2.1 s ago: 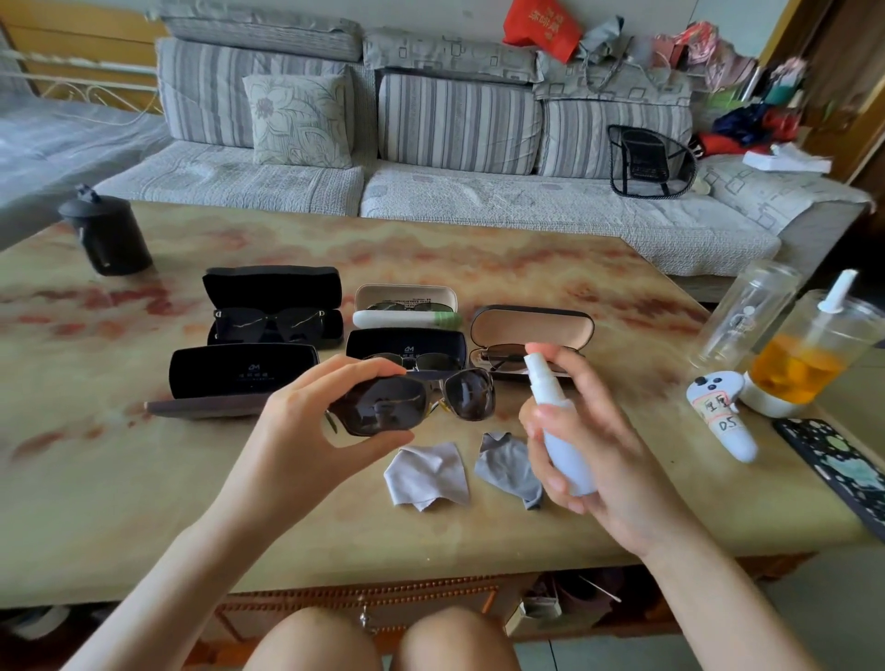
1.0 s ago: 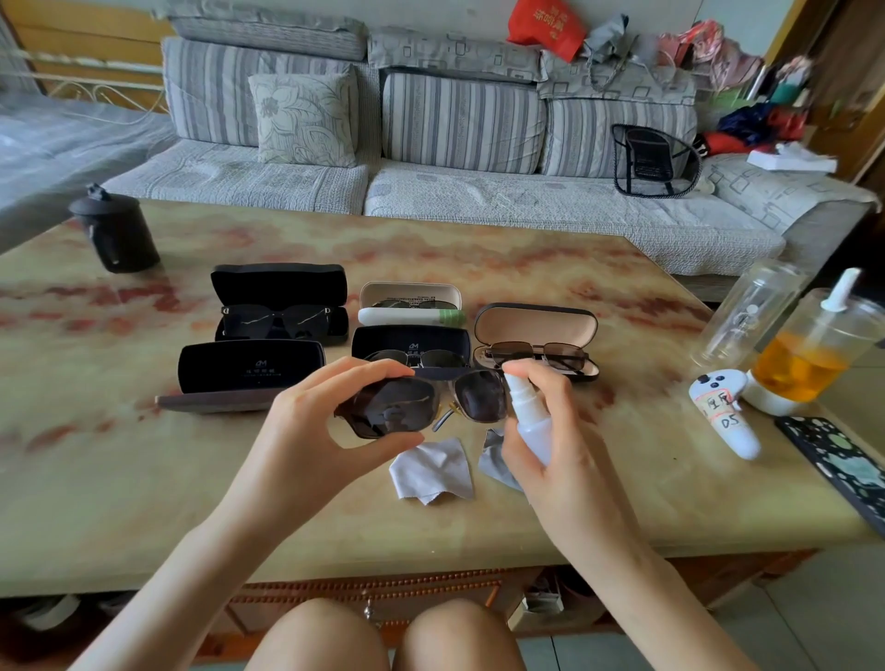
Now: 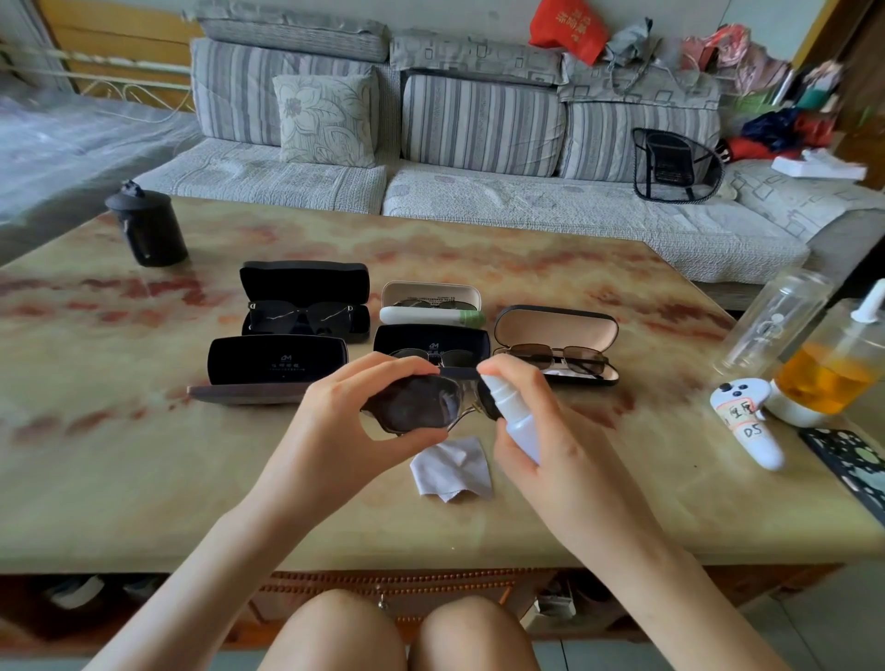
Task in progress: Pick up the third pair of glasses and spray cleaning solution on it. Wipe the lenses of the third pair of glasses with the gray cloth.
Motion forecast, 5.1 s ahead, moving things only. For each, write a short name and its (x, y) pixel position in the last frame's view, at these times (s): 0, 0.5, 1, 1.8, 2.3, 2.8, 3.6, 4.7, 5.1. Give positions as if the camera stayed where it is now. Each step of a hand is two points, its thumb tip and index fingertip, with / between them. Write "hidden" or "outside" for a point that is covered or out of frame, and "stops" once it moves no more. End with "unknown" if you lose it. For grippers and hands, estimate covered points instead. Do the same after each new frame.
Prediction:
dark sunglasses with metal frame: (449, 401) (451, 402) (446, 393) (417, 388) (415, 401) (410, 405) (424, 417) stops
small white spray bottle: (517, 418) (520, 415) (632, 432) (623, 441) stops
gray cleaning cloth: (536, 459) (536, 459) (536, 459) (534, 457) (529, 384) (489, 317) (456, 373) (462, 381) (449, 374)
left hand: (443, 435)/(439, 368) (443, 438)/(439, 370) (429, 435)/(428, 371) (402, 435)/(395, 367) (391, 445)/(395, 375) (381, 449)/(389, 375) (393, 457)/(402, 386) stops
right hand: (501, 436)/(480, 366) (491, 431)/(480, 363) (618, 436)/(639, 387) (516, 478)/(523, 466) (554, 365)/(534, 377) (516, 288)/(501, 301) (471, 376)/(482, 360) (483, 397)/(480, 378) (478, 336)/(479, 352)

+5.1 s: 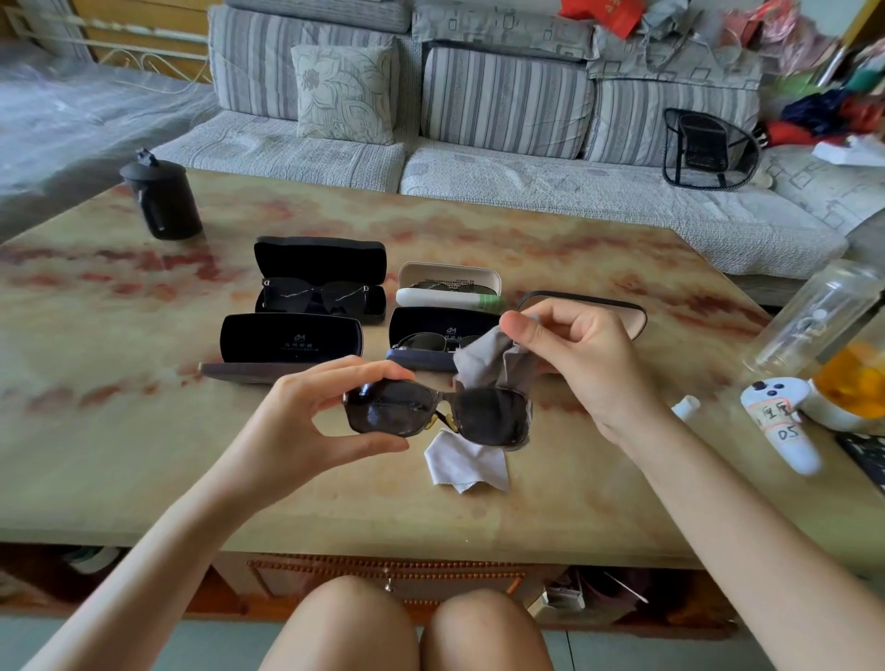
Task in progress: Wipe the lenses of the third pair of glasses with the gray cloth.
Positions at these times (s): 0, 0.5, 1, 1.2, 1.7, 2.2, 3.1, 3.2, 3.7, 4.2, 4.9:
dark sunglasses with metal frame: (441, 410) (428, 412) (437, 418) (432, 415) (445, 415) (417, 408) (442, 405) (432, 412) (440, 409) stops
gray cleaning cloth: (491, 365) (497, 416) (502, 469) (488, 455) (521, 463) (475, 449) (506, 466) (482, 450) (499, 439) (495, 442) (524, 442)
left hand: (406, 449)/(417, 375) (403, 450)/(414, 378) (416, 461)/(424, 390) (418, 457)/(426, 384) (410, 450)/(421, 377) (417, 442)/(423, 376) (419, 451)/(428, 375) (430, 451)/(436, 380) (427, 449)/(434, 376) (427, 449)/(431, 376) (405, 441)/(422, 365)
right hand: (506, 323)/(505, 339) (509, 361)/(524, 393) (468, 464)/(492, 449) (448, 423)/(469, 447) (509, 457)/(510, 445) (439, 406)/(466, 433) (480, 447)/(504, 436) (455, 418)/(478, 439) (476, 405)/(479, 421) (469, 396)/(471, 422) (530, 449)/(503, 409)

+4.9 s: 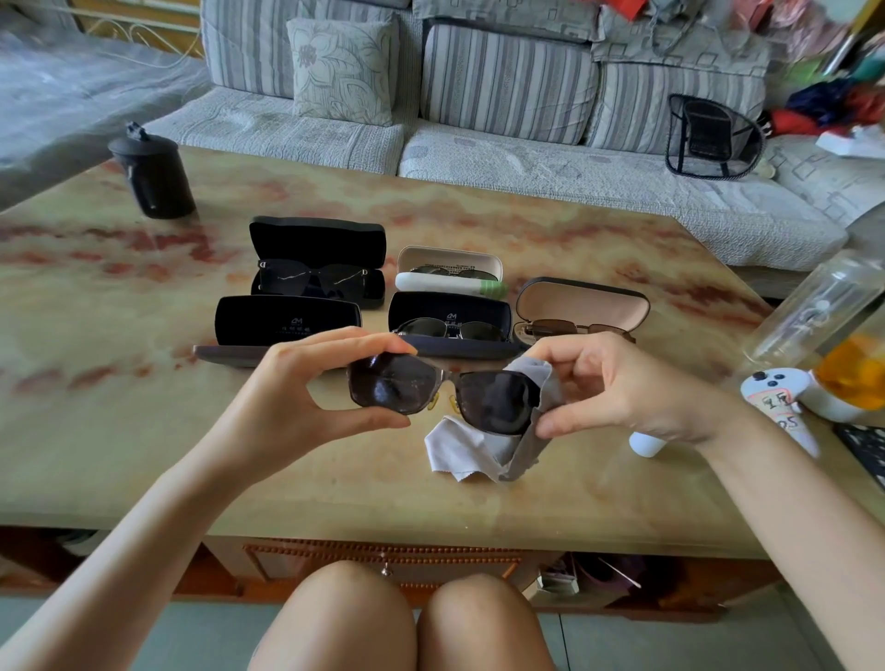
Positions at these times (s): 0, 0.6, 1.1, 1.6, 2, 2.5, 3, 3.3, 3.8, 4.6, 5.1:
dark sunglasses with metal frame: (445, 389) (437, 384) (442, 396) (421, 397) (391, 398) (382, 389) (513, 383) (498, 395) (467, 390) (487, 381) (455, 376)
gray cleaning cloth: (528, 429) (496, 427) (552, 428) (491, 421) (462, 424) (451, 409) (443, 422) (423, 414) (398, 409) (409, 403) (375, 390)
left hand: (408, 427)/(426, 349) (424, 429)/(431, 348) (404, 433)/(417, 354) (443, 431)/(453, 351) (438, 426)/(456, 331) (436, 428)/(449, 355) (467, 435)/(483, 375) (443, 395)/(454, 384) (414, 420)/(419, 387) (453, 399)/(430, 376) (384, 388)/(403, 359)
right hand: (534, 437)/(507, 395) (470, 382)/(473, 392) (542, 431)/(504, 398) (429, 405)/(468, 408) (380, 391)/(448, 397) (462, 394)/(469, 398) (453, 402)/(455, 393) (482, 463)/(460, 378) (485, 427)/(475, 380) (479, 422)/(483, 351) (492, 423)/(494, 346)

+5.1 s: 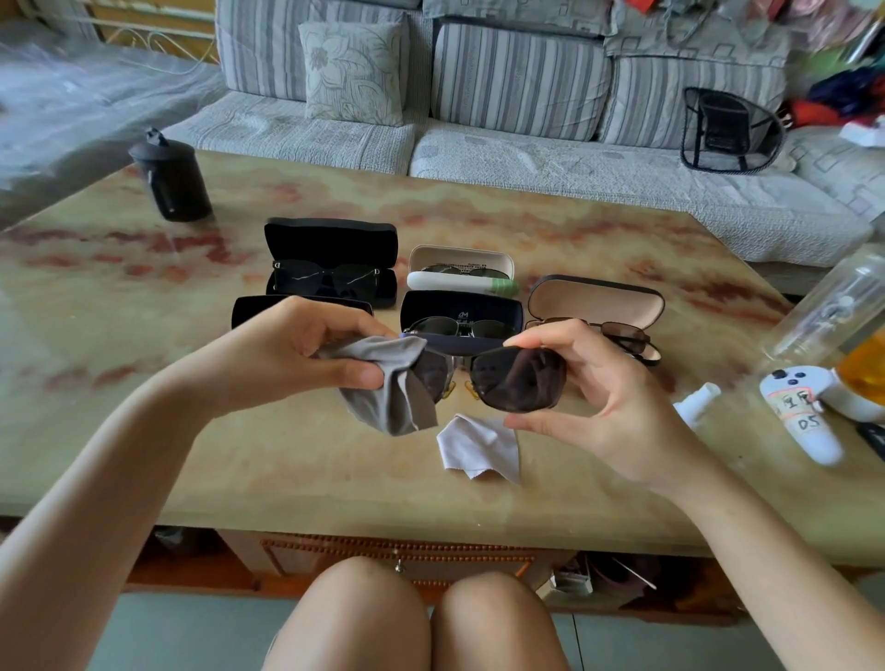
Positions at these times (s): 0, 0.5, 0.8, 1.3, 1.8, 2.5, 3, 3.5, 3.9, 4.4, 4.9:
dark sunglasses with metal frame: (467, 374) (488, 378) (470, 374) (480, 377) (477, 382) (462, 382) (498, 390) (472, 381) (488, 379) (469, 382) (481, 392)
gray cleaning cloth: (389, 387) (420, 396) (391, 382) (411, 401) (413, 395) (372, 402) (424, 411) (409, 398) (416, 400) (391, 400) (406, 432)
left hand: (397, 385)/(415, 357) (454, 367)/(437, 378) (425, 356)/(424, 360) (450, 397)/(436, 363) (421, 421)/(440, 380) (385, 376)/(392, 373) (459, 391)/(449, 391) (416, 431)/(446, 364) (455, 366)/(414, 388) (410, 399)/(422, 372) (441, 430)/(443, 414)
right hand: (504, 420)/(506, 344) (491, 421)/(496, 345) (493, 419)/(501, 345) (497, 423)/(505, 348) (491, 430)/(497, 354) (497, 434)/(497, 355) (497, 438)/(494, 359) (500, 427)/(497, 346) (490, 426)/(489, 348) (497, 430)/(493, 349) (490, 441)/(483, 364)

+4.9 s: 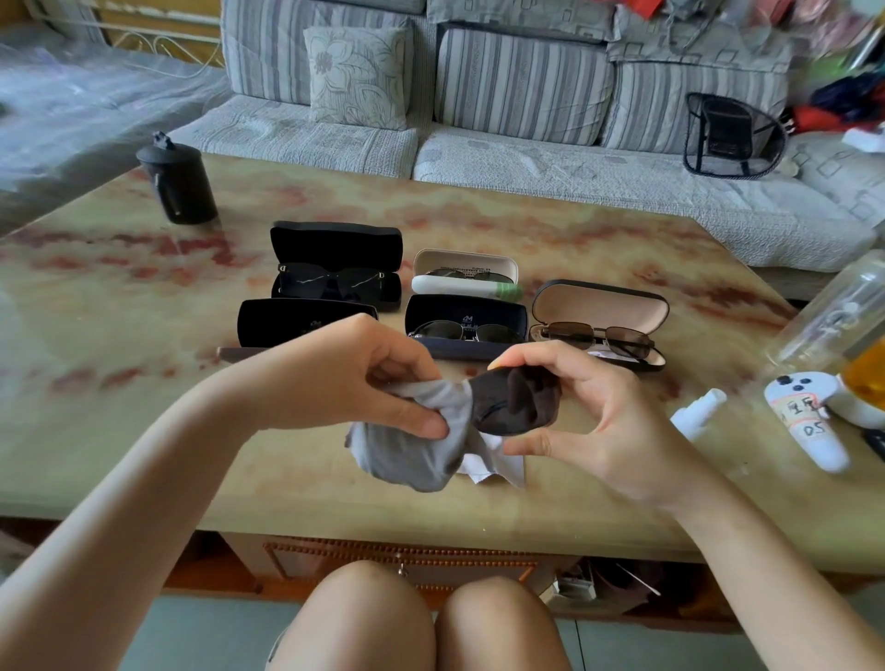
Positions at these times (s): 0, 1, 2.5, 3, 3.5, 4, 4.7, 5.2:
dark sunglasses with metal frame: (488, 397) (478, 380) (471, 355) (470, 361) (486, 383) (492, 377) (489, 389) (487, 382)
gray cleaning cloth: (413, 437) (404, 398) (372, 373) (393, 392) (416, 411) (420, 391) (422, 423) (416, 399)
left hand: (448, 435)/(451, 419) (397, 442)/(436, 362) (385, 345)/(416, 331) (382, 417)/(404, 349) (451, 404)/(442, 382) (445, 356)/(422, 386) (454, 411)/(443, 389) (440, 372)/(426, 381)
right hand: (497, 446)/(490, 369) (525, 430)/(517, 343) (510, 412)/(519, 322) (506, 413)/(513, 326) (492, 435)/(496, 357) (496, 425)/(503, 344) (497, 439)/(493, 364) (495, 425)/(496, 351)

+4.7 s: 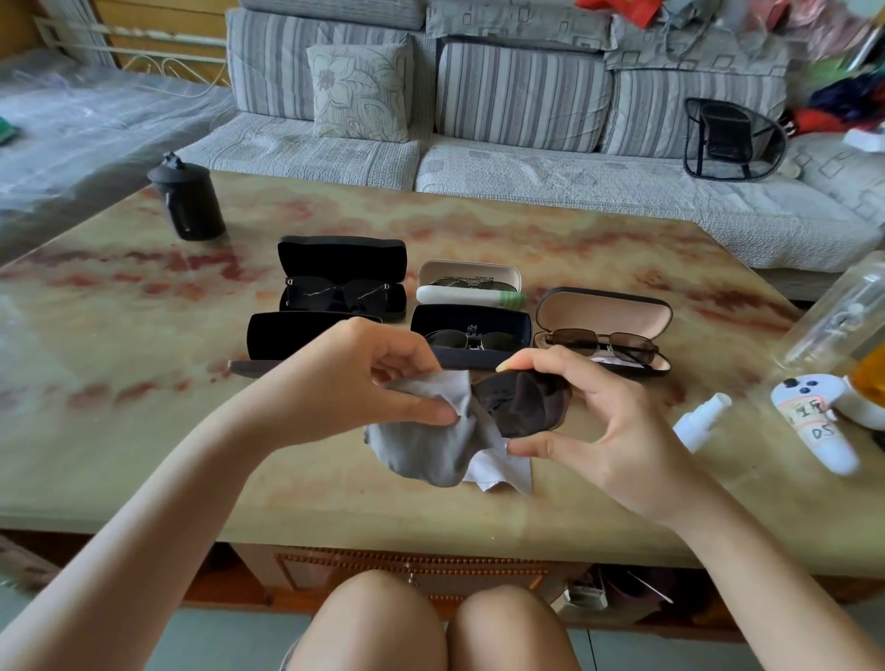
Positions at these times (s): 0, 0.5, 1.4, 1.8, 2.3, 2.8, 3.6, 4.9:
dark sunglasses with metal frame: (495, 397) (493, 390) (482, 381) (494, 387) (519, 383) (490, 370) (499, 369) (440, 378)
gray cleaning cloth: (430, 432) (425, 408) (421, 429) (445, 420) (445, 388) (361, 310) (397, 453) (397, 453)
left hand: (461, 420)/(449, 398) (447, 382)/(433, 391) (431, 443)/(430, 375) (471, 412)/(456, 377) (444, 354)/(444, 375) (334, 284)/(377, 250) (409, 444)/(404, 388) (419, 426)/(416, 359)
right hand: (504, 447)/(498, 373) (502, 433)/(501, 360) (531, 427)/(524, 345) (507, 432)/(511, 358) (510, 428)/(512, 352) (535, 415)/(532, 340) (537, 412)/(537, 346) (505, 497)/(500, 474)

